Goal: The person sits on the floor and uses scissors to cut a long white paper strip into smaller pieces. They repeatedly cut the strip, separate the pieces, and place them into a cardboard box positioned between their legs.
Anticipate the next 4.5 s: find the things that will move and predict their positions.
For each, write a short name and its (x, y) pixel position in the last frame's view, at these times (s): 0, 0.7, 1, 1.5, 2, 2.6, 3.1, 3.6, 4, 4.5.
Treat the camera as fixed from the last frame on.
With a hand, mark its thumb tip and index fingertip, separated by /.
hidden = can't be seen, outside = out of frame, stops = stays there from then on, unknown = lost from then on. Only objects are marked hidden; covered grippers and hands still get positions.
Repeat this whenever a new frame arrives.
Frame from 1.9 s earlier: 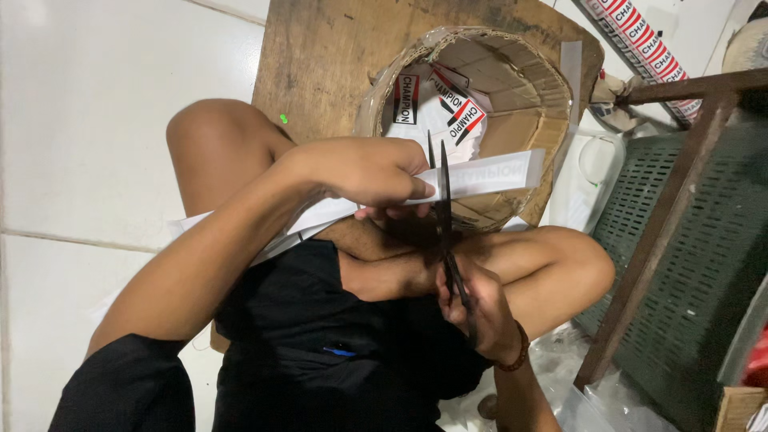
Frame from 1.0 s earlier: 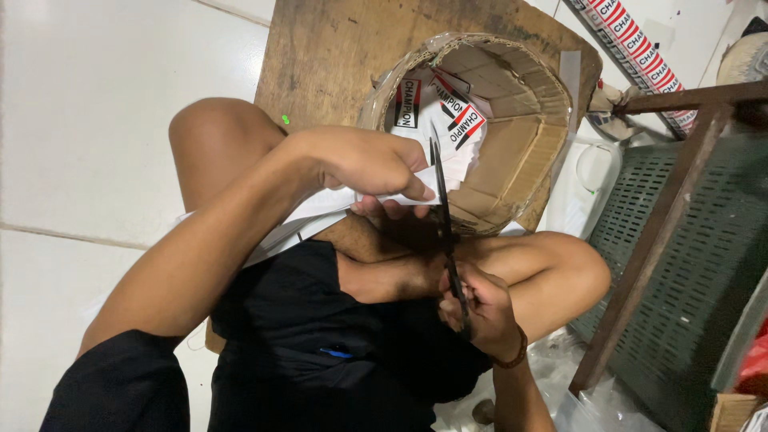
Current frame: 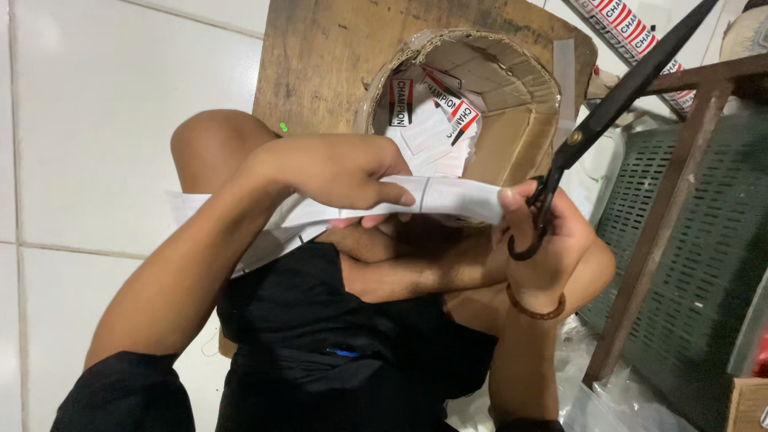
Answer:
large black scissors: (574, 140) (443, 227) (431, 217) (436, 215) (435, 213) (430, 211) (501, 131) (533, 196) (451, 250) (443, 236)
long white paper label strip: (354, 208) (377, 178) (380, 178) (379, 179) (372, 177) (346, 186) (356, 209) (390, 180) (401, 175) (398, 176)
left hand: (404, 198)/(394, 224) (441, 162)/(426, 191) (431, 167)/(422, 194) (430, 171)/(426, 194) (432, 170)/(423, 194) (430, 169)/(425, 191) (455, 216)/(446, 242) (420, 172)/(392, 198) (440, 167)/(399, 183) (433, 169)/(402, 187)
right hand: (501, 191)/(509, 198) (435, 292)/(427, 281) (426, 276)/(412, 268) (431, 283)/(409, 268) (426, 273)/(417, 272) (415, 263)/(416, 272) (453, 189)/(454, 192) (531, 245)/(479, 236) (439, 303)/(424, 299) (438, 294)/(419, 292)

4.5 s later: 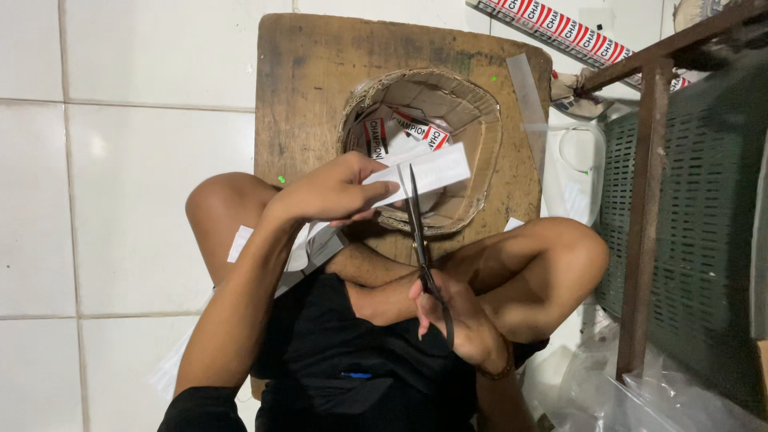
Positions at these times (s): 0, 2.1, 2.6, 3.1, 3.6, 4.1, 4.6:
large black scissors: (420, 245) (451, 207) (492, 170) (437, 252) (414, 240) stops
long white paper label strip: (366, 198) (337, 240) (376, 233) (382, 202) stops
left hand: (396, 187)/(371, 207) (403, 224)/(403, 245) (382, 241)/(368, 261) (399, 198)/(371, 220) (393, 215)/(388, 231) stops
right hand: (421, 297)/(411, 301) (451, 254)/(430, 260) (453, 218)/(455, 231) (445, 297)/(416, 289) (416, 289)/(410, 293) (416, 289)/(412, 293) (413, 290)/(415, 298)

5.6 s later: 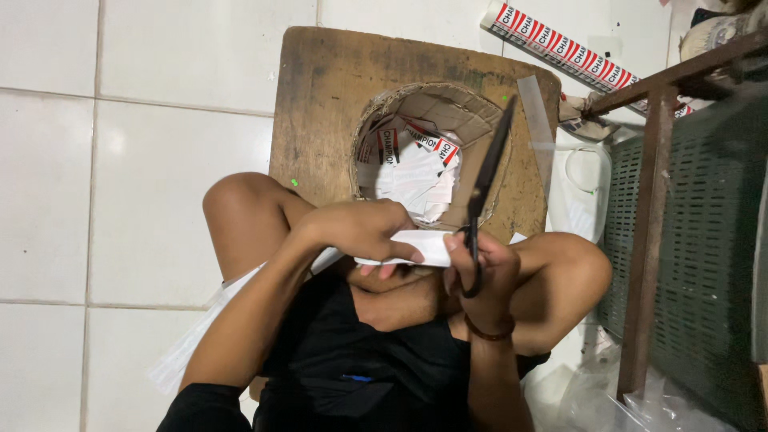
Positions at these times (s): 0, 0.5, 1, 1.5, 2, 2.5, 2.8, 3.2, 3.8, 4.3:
large black scissors: (479, 194) (447, 256) (419, 244) (419, 243) (427, 240) (482, 186) (485, 199) (408, 251) (412, 239) (410, 238)
long white paper label strip: (402, 246) (398, 196) (397, 205) (396, 203) (377, 216) (398, 230) (398, 192) (391, 184) (402, 195) (401, 195)
left hand: (414, 260)/(401, 273) (401, 203)/(375, 228) (400, 213)/(395, 228) (399, 212)/(395, 228) (401, 215)/(397, 233) (413, 240)/(415, 233) (388, 192)/(408, 200) (389, 200)/(382, 219) (395, 210)/(385, 228) (395, 209)/(388, 225)
right hand: (447, 235)/(446, 255) (442, 289)/(429, 290) (427, 289)/(419, 298) (418, 290)/(423, 298) (422, 285)/(432, 294) (448, 224)/(448, 237) (464, 236)/(454, 246) (410, 301)/(400, 304) (418, 279)/(408, 293) (421, 279)/(410, 295)

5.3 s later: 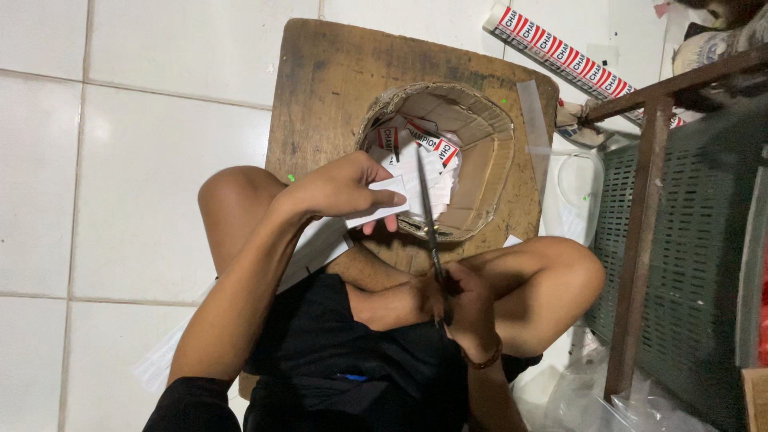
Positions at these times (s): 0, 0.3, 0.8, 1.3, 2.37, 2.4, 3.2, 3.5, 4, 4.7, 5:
large black scissors: (431, 234) (493, 151) (467, 145) stops
long white paper label strip: (386, 198) (409, 177) hidden hidden hidden hidden hidden hidden hidden hidden hidden
long white paper label strip: hidden hidden hidden (325, 234) (320, 256) (323, 257) (312, 282) (312, 282) (317, 283) (292, 287) (251, 309)
left hand: (403, 204)/(396, 222) (416, 176)/(416, 183) (317, 174)/(310, 162) (323, 247)/(320, 226) (324, 256)/(319, 235) (324, 259)/(322, 235) (312, 287)/(321, 294) (312, 289)/(319, 301) (313, 289)/(319, 302) (228, 319)/(213, 333) (137, 371)/(123, 380)
right hand: (429, 278)/(432, 282) (466, 209)/(474, 202) (444, 204)/(471, 186) (404, 256)/(411, 256) (349, 243)/(356, 240) (351, 244)/(358, 240) (374, 246)/(379, 220) (380, 240)/(380, 229) (390, 233)/(383, 233) (437, 213)/(428, 213) (439, 210)/(433, 211)

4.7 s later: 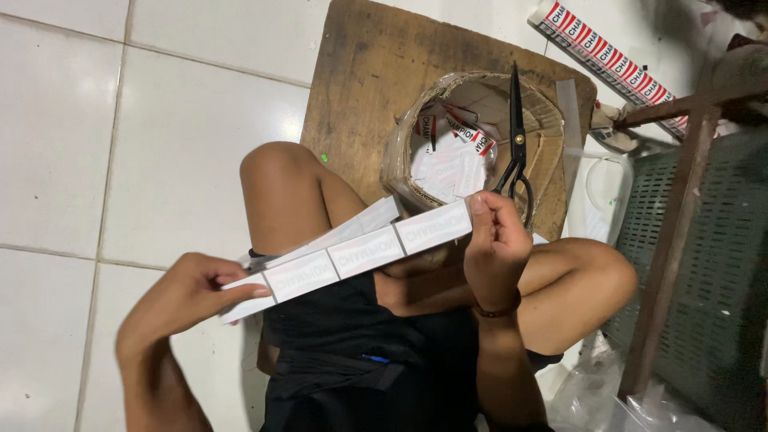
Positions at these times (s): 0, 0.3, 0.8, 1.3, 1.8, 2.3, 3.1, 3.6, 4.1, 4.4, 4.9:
large black scissors: (518, 140) (518, 140) (518, 140) (518, 140) (517, 134) (490, 246) (473, 222) (472, 220) (470, 216) (486, 208) (525, 167)
long white paper label strip: (331, 264) (289, 282) (370, 254) (365, 220) (387, 190) (401, 183) (406, 201) (405, 202) (385, 230) (387, 235) (367, 249)
left hand: (264, 291)/(249, 302) (169, 335)/(154, 342) (387, 284)/(396, 260) (377, 225)/(354, 255) (396, 188)/(395, 210) (430, 164)/(428, 192) (452, 182)/(444, 192) (450, 184)/(449, 191) (449, 183)/(446, 192) (462, 198)/(457, 212) (451, 255)/(442, 272)
right hand: (481, 202)/(471, 202) (486, 199)/(479, 200) (436, 220)/(431, 220) (500, 186)/(503, 181) (497, 195)/(511, 188) (499, 309)/(464, 287) (471, 298)/(451, 272) (473, 283)/(453, 275) (462, 271)/(457, 283) (466, 263)/(465, 270) (491, 219)/(491, 232)

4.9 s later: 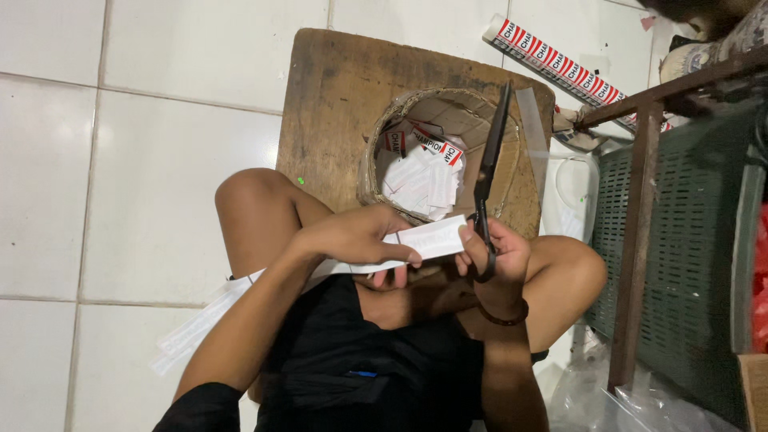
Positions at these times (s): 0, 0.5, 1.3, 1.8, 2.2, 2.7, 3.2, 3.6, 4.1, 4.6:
large black scissors: (486, 174) (491, 227) (433, 258) (434, 254) (438, 252) (439, 255) (441, 252) (452, 212) (494, 194) (479, 239)
long white paper label strip: (342, 265) (346, 247) (352, 252) (353, 251) (353, 250) (353, 250) (349, 252) (348, 277) (340, 271) (336, 239)
left hand: (421, 264)/(414, 281) (420, 223)/(398, 246) (419, 234)/(415, 244) (419, 235)/(419, 245) (420, 233)/(421, 247) (424, 238)/(416, 247) (427, 239)/(418, 249) (438, 287)/(412, 289) (398, 270)/(392, 283) (408, 200)/(407, 217)
right hand: (460, 225)/(461, 238) (489, 268)/(469, 264) (481, 340)/(461, 332) (492, 349)/(459, 333) (492, 344)/(475, 341) (445, 312)/(452, 312) (442, 299)/(448, 309) (432, 259)/(436, 262) (468, 240)/(470, 246) (482, 282)/(455, 269)

